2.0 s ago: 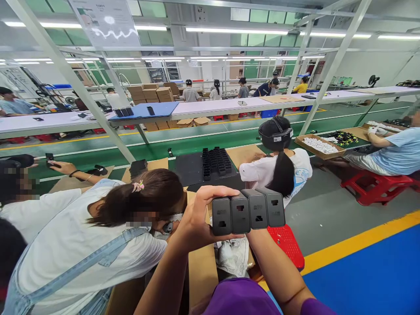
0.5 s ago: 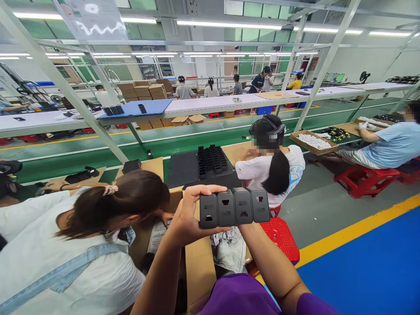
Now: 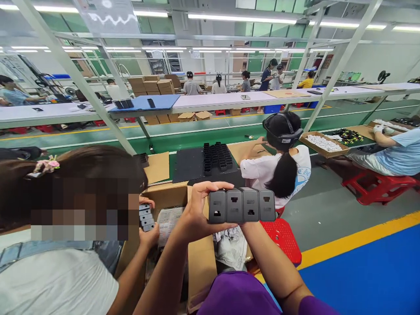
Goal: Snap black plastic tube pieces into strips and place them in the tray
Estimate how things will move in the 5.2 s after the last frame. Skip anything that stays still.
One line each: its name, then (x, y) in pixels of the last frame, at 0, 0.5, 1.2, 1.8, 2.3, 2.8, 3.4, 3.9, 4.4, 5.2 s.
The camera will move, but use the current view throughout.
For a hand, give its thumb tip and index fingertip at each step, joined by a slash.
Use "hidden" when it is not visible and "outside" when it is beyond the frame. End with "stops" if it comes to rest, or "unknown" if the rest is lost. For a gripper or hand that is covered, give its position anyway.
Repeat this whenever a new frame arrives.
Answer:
strip of four black plastic tube pieces: (241, 206) (230, 216) (218, 226) (216, 227) (216, 216) (210, 196) (202, 202) (200, 197) (207, 182) (203, 190)
left hand: (237, 228)/(218, 194) (233, 234)/(214, 188) (203, 203)/(225, 203) (203, 208)/(225, 209) (195, 197)/(221, 191) (175, 188)/(212, 188) (162, 195)/(203, 190) (156, 195)/(199, 180) (172, 187)/(199, 156) unknown

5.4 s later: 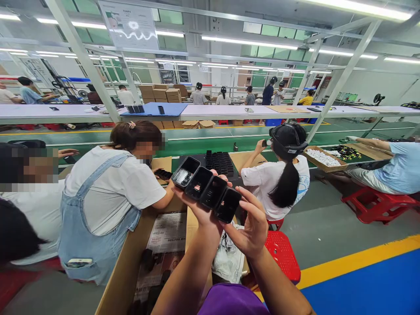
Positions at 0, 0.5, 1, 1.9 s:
strip of four black plastic tube pieces: (207, 189) (213, 194) (214, 193) (216, 196)
right hand: (224, 219)/(239, 205) (227, 218)/(229, 199) (229, 219)/(225, 207) (226, 216)/(220, 201)

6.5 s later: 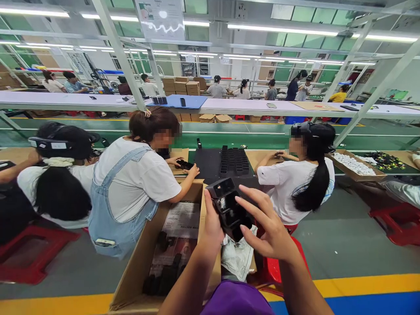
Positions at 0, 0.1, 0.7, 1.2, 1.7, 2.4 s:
strip of four black plastic tube pieces: (230, 208) (227, 213) (200, 259) (208, 255) (212, 174) (228, 164)
left hand: (204, 192)/(226, 187) (203, 196)/(224, 191) (187, 239)/(205, 239) (191, 251)/(199, 254) (183, 159)/(185, 159) (174, 165)/(178, 162)
right hand: (241, 226)/(233, 199) (240, 229)/(228, 199) (204, 274)/(191, 246) (212, 273)/(203, 243) (211, 178)/(209, 172) (231, 168)/(227, 159)

